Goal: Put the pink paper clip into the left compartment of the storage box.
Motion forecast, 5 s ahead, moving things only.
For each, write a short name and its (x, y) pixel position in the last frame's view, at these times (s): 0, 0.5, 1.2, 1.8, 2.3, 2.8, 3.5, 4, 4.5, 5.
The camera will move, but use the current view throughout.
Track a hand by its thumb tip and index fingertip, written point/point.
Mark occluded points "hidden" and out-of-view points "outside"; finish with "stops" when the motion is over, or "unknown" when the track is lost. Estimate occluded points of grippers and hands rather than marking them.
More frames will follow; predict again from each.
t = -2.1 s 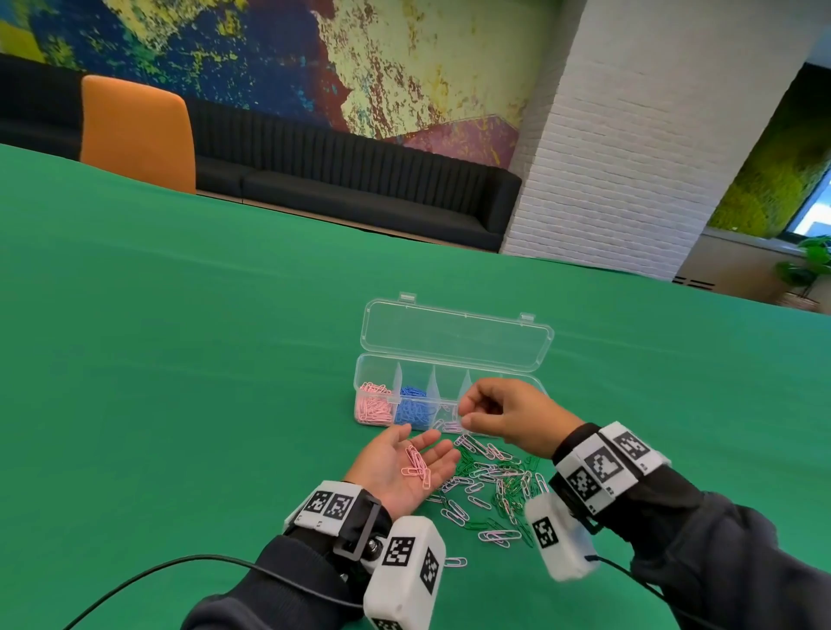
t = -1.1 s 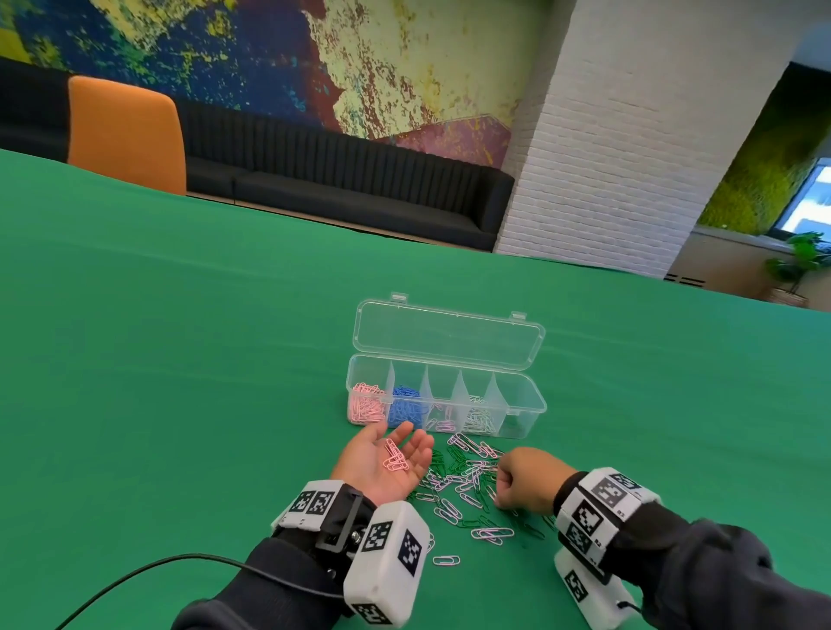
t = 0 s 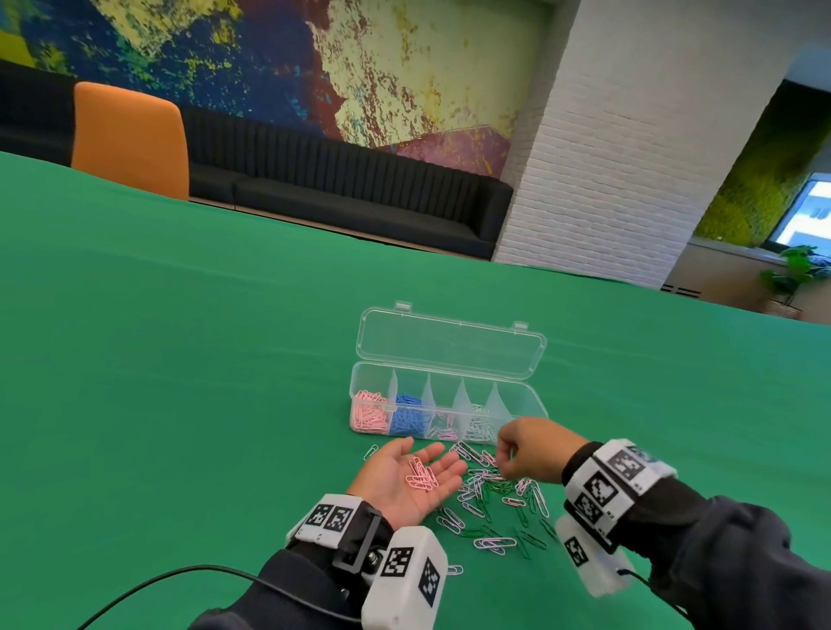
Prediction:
bunch of pink paper clips: (421, 475) (419, 477) (400, 472) (413, 477) (413, 477) (419, 481) (415, 473) stops
left hand: (418, 439)/(449, 450) (415, 441)/(446, 452) (412, 442)/(405, 455) (416, 443)/(436, 450) (415, 443)/(436, 449) (421, 445)/(445, 454) (414, 440)/(440, 446) stops
right hand: (500, 459)/(495, 461) (475, 455)/(479, 459) (516, 466)/(511, 474) (500, 468)/(501, 472) (497, 487)/(496, 477) (468, 441)/(473, 436) (538, 469)/(525, 476) (538, 485)/(544, 485) (515, 475)/(506, 475) (509, 515)/(509, 512)

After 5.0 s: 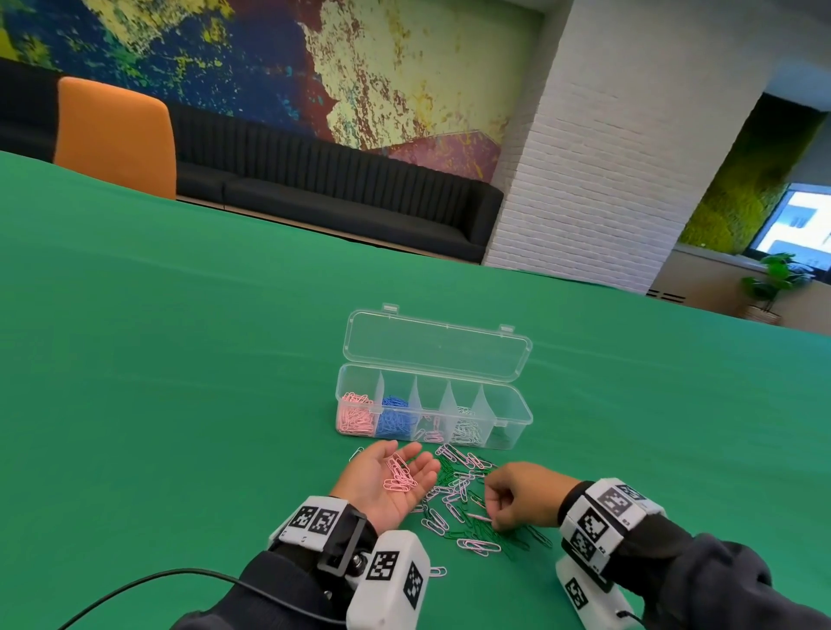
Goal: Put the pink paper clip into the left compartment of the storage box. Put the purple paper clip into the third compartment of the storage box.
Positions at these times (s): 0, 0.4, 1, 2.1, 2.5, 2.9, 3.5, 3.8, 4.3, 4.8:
left hand: (399, 444)/(424, 449) (399, 444)/(424, 448) (407, 443)/(440, 456) (403, 444)/(439, 455) (401, 444)/(439, 455) (402, 442)/(436, 451) (400, 444)/(436, 454) (364, 401)/(363, 424) (358, 345)/(372, 339) (361, 365)/(373, 339)
right hand: (493, 516)/(493, 513) (489, 497)/(493, 500) (450, 449)/(452, 441) (484, 455)/(495, 461) (473, 453)/(473, 448) (478, 459)/(479, 462) (476, 411)/(467, 416) (505, 428)/(491, 432) (520, 427)/(499, 429) (511, 431)/(503, 433)

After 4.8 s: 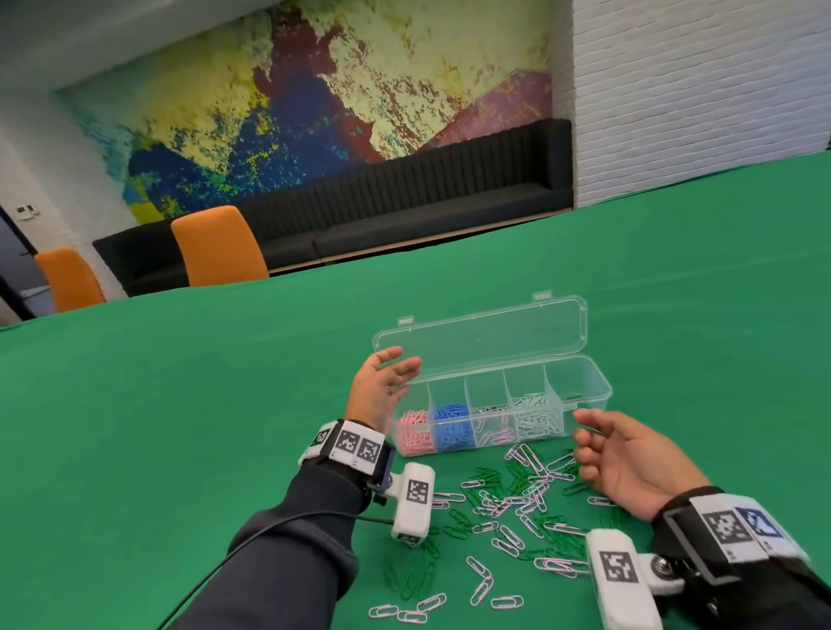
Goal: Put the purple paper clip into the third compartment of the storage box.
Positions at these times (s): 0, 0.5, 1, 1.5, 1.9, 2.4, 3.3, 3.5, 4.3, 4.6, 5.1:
bunch of purple paper clips: hidden hidden hidden hidden hidden (539, 463) (544, 465) (558, 456) (565, 460) stops
left hand: (398, 385)/(405, 355) (417, 447)/(430, 445) (444, 494)/(438, 497) (439, 496)/(431, 505) (528, 415)/(519, 408) (400, 505)/(406, 495) (515, 428)/(513, 420) (469, 462)/(468, 461) (508, 429)/(503, 433) (507, 429)/(510, 429) (461, 506)/(460, 503)
right hand: (584, 413)/(573, 418) (575, 414)/(565, 417) (554, 423)/(543, 424) (545, 428)/(534, 430) (544, 424)/(514, 449) (537, 438)/(513, 443) (554, 418)/(513, 440) (575, 416)/(539, 429) (573, 423)/(542, 430) stops

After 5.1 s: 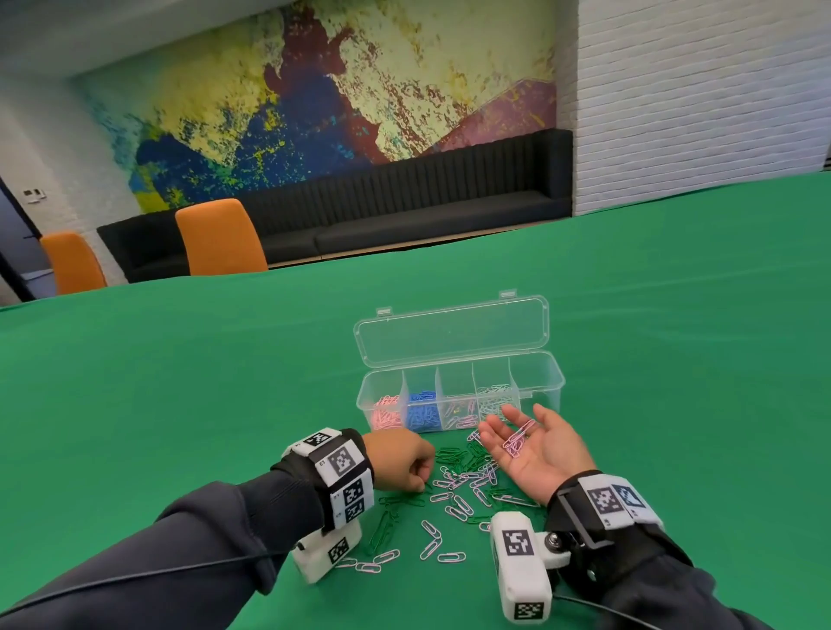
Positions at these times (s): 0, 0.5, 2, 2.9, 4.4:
left hand: (423, 479)/(423, 477) (441, 480)/(437, 479) (452, 469)/(461, 464) (444, 492)/(441, 474) (467, 455)/(459, 457)

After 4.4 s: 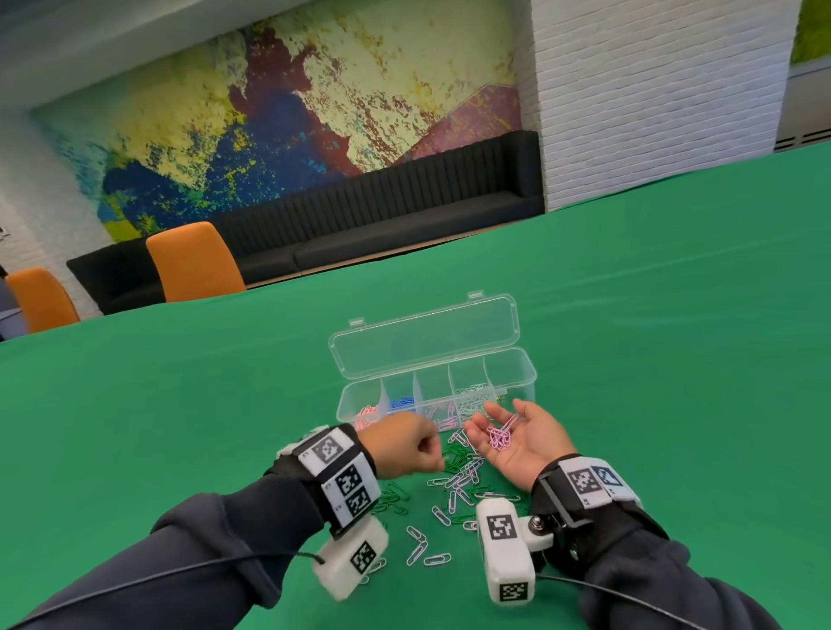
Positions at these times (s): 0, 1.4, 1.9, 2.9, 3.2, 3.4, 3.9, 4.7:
left hand: (447, 458)/(439, 460) (464, 400)/(458, 403) (373, 465)/(369, 461) (417, 524)/(417, 516) (416, 517)/(418, 522) (449, 461)/(447, 471) (440, 504)/(452, 498) (465, 450)/(455, 448)

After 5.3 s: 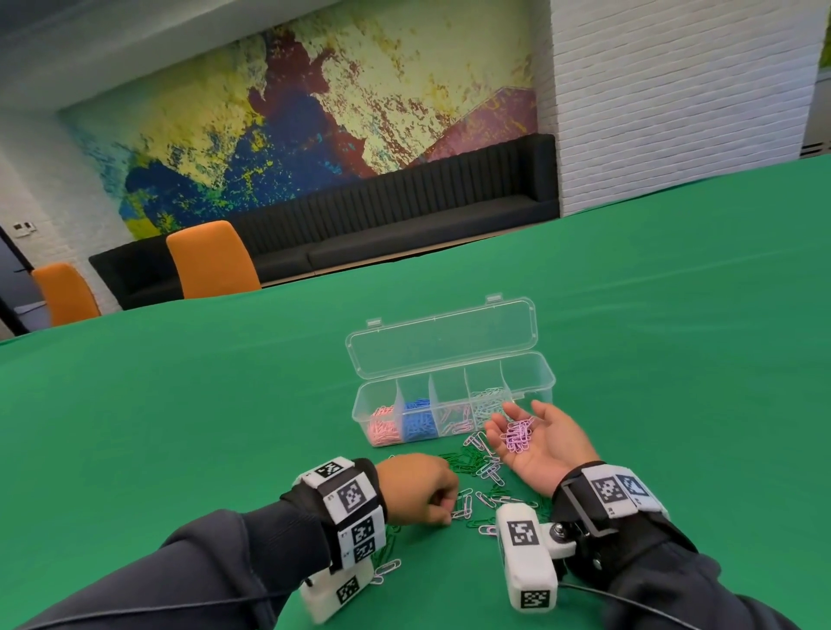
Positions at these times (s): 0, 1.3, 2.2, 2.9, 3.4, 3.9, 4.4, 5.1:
bunch of purple paper clips: (518, 435) (523, 433) (530, 432) (510, 442) (462, 458) (456, 457) (455, 460) (498, 432)
left hand: (453, 512)/(444, 508) (466, 499)/(455, 486) (481, 492)/(483, 480) (471, 419)/(469, 416) (380, 571)/(385, 544) (415, 486)/(408, 485) (351, 568)/(350, 554) (454, 417)/(450, 415)
right hand: (529, 402)/(503, 407) (533, 401)/(506, 406) (541, 400)/(516, 404) (517, 407)/(493, 417) (469, 421)/(444, 431) (460, 421)/(435, 431) (458, 431)/(431, 435) (499, 407)/(476, 403)

